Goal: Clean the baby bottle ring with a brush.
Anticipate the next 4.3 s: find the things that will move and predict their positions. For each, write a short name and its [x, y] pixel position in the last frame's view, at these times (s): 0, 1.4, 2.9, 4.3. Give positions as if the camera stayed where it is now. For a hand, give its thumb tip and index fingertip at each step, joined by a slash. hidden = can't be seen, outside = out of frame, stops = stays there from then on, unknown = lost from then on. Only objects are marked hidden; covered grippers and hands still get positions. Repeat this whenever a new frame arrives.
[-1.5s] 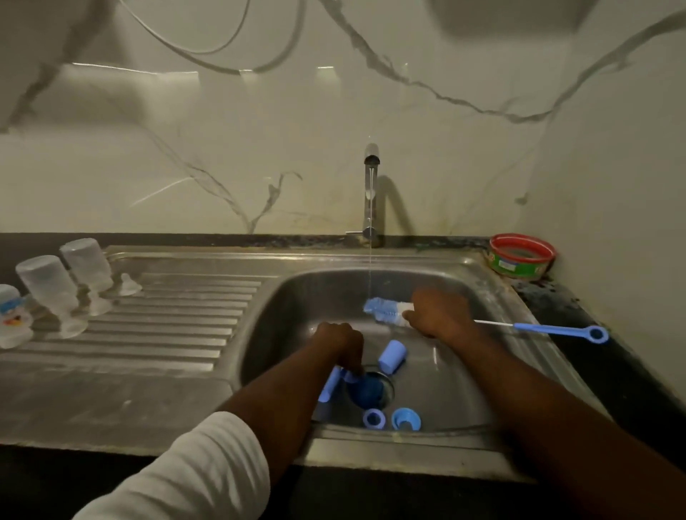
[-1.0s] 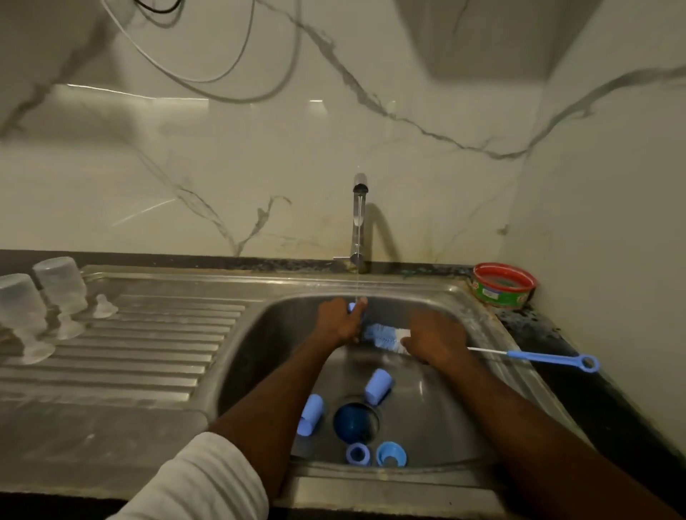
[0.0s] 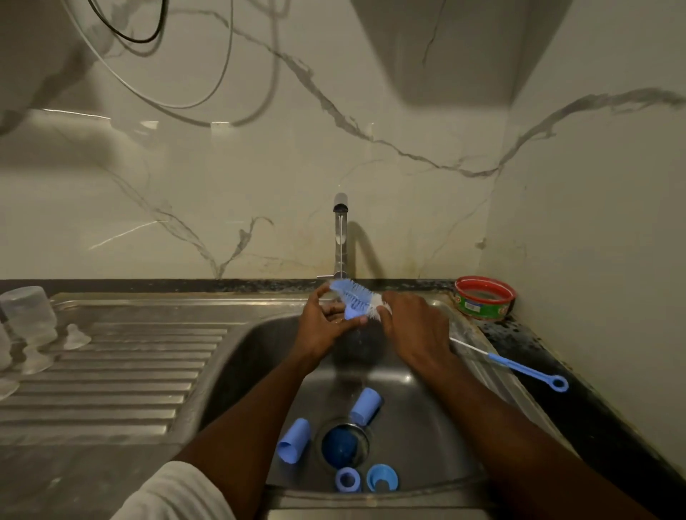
blue and white bottle brush: [361, 299] [358, 295] [361, 288] [363, 285]
blue baby bottle ring: [352, 311] [342, 300] [366, 306] [345, 291]
left hand: [362, 320]/[334, 288] [342, 299]/[347, 297] [361, 305]/[363, 303] [343, 294]/[353, 288]

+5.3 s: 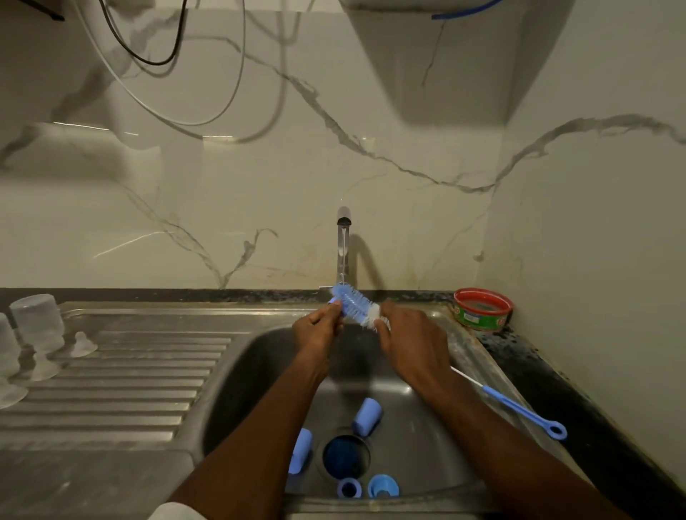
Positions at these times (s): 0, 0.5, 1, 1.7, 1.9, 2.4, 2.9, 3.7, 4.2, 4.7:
blue and white bottle brush: [359, 307] [360, 306] [360, 298] [369, 291] [364, 291] [353, 298] [356, 305] [362, 292] [383, 317] [386, 315]
blue baby bottle ring: [336, 302] [336, 297] [342, 304] [343, 294] [327, 287] [331, 296] [335, 304] [362, 313] [350, 313] [348, 324]
left hand: [341, 305]/[343, 310] [335, 301]/[339, 307] [341, 309]/[353, 306] [335, 300]/[350, 299] [324, 295]/[337, 293] [337, 301]/[348, 301] [335, 303]/[344, 304] [357, 313]/[369, 313] [353, 310]/[354, 319] [355, 338]/[350, 314]
right hand: [380, 318]/[384, 310] [380, 320]/[385, 311] [378, 314]/[385, 306] [386, 304]/[395, 299] [384, 305]/[392, 297] [381, 323]/[381, 301] [380, 313]/[383, 304] [380, 306]/[388, 301] [401, 325]/[407, 310] [403, 315]/[408, 304]

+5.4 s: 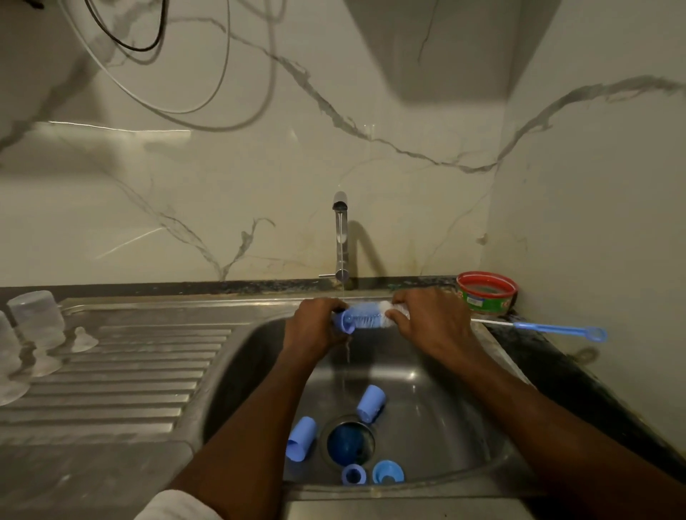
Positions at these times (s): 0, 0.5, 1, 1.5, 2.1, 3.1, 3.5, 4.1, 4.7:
right hand: [387, 307]/[392, 296] [392, 345]/[390, 315] [389, 320]/[390, 302] [380, 322]/[382, 311] [383, 314]/[387, 299] [396, 307]/[403, 294] [388, 308]/[397, 296] [394, 321]/[403, 310] [386, 319]/[391, 304]

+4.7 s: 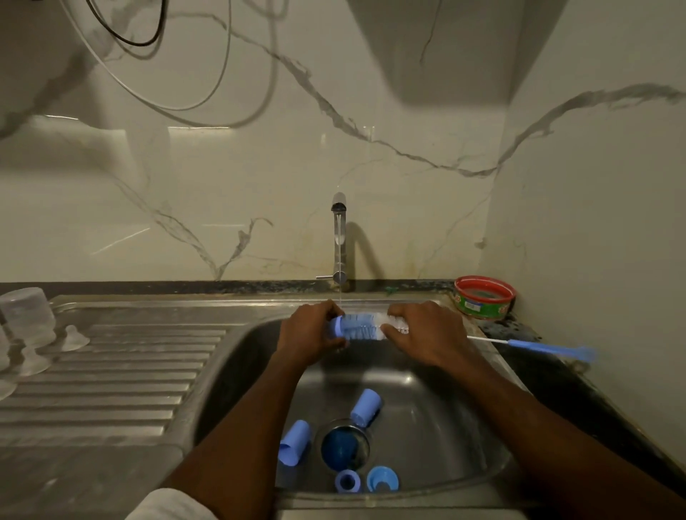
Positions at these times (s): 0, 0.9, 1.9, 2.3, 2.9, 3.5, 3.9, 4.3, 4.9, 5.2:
blue and white bottle brush: [368, 327] [383, 332] [362, 346] [246, 328] [73, 355] [165, 328] [328, 344] [358, 372] [367, 370] [383, 351]
blue baby bottle ring: [338, 327] [340, 321] [308, 343] [183, 338] [57, 364] [46, 383] stops
blue baby bottle ring: [347, 481] [347, 481] [347, 481] [347, 481] [347, 481] [347, 481] [347, 481] [347, 481] [350, 475] [349, 402]
left hand: [347, 337]/[340, 314] [353, 325]/[337, 310] [316, 354]/[302, 347] [180, 346]/[171, 337] [41, 375]/[27, 362] [125, 337]/[112, 318] [303, 363]/[297, 353] [342, 431]/[338, 417] [351, 472]/[348, 443] [348, 392]/[338, 406]
right hand: [383, 322]/[388, 307] [398, 325]/[405, 317] [376, 340]/[388, 332] [266, 329]/[281, 321] [104, 347]/[127, 340] [189, 324]/[208, 319] [343, 342]/[354, 334] [385, 369]/[386, 362] [395, 375]/[392, 357] [403, 343]/[402, 335]

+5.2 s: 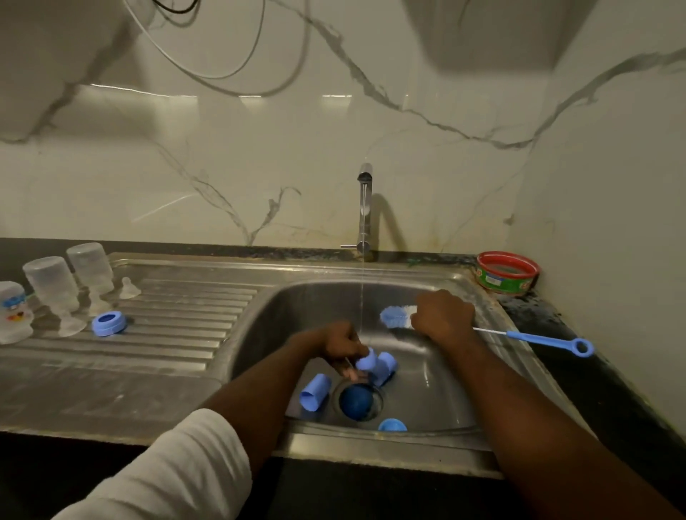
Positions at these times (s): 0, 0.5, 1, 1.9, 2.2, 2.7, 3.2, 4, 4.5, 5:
blue and white bottle brush: [401, 316] [395, 287] [377, 258] [376, 248] [359, 255] [365, 260] [377, 250] [378, 249] [376, 250] [383, 246]
blue baby bottle ring: [366, 359] [353, 277] [377, 273] [358, 258] [343, 261] [353, 260] [362, 260] [363, 262] [377, 268] [384, 270]
left hand: [365, 351]/[355, 362] [354, 275]/[354, 284] [369, 270]/[382, 272] [352, 260]/[360, 260] [339, 263]/[349, 260] [354, 267]/[360, 264] [363, 260]/[365, 262] [363, 263]/[370, 262] [373, 264]/[381, 268] [378, 265]/[386, 271]
right hand: [420, 310]/[420, 303] [416, 292]/[421, 288] [398, 274]/[404, 260] [393, 266]/[402, 254] [384, 269]/[386, 262] [384, 272]/[397, 263] [396, 269]/[406, 257] [400, 261]/[409, 255] [396, 261]/[404, 257] [402, 261]/[410, 259]

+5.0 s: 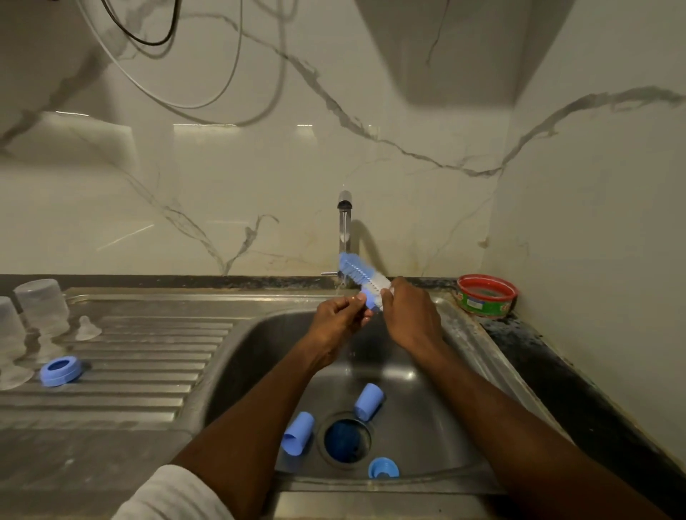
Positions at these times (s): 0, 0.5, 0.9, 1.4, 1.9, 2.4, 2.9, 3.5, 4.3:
blue and white bottle brush: [366, 274] [360, 286] [359, 280] [352, 274] [357, 270] [347, 289] stops
blue baby bottle ring: [368, 299] [364, 304] [368, 305] [360, 299] [352, 292] [366, 319] [358, 310] [358, 308] [363, 313]
left hand: [361, 294]/[370, 300] [363, 305]/[364, 303] [363, 301]/[366, 300] [354, 295]/[366, 296] [351, 295]/[365, 293] [364, 313]/[374, 310] [354, 309]/[364, 309] stops
right hand: [385, 289]/[393, 287] [375, 312]/[386, 287] [372, 304]/[382, 283] [369, 294]/[378, 283] [379, 284]/[388, 283] [370, 293]/[379, 290] [374, 292]/[384, 292] [380, 295]/[388, 292] [374, 294]/[382, 292]

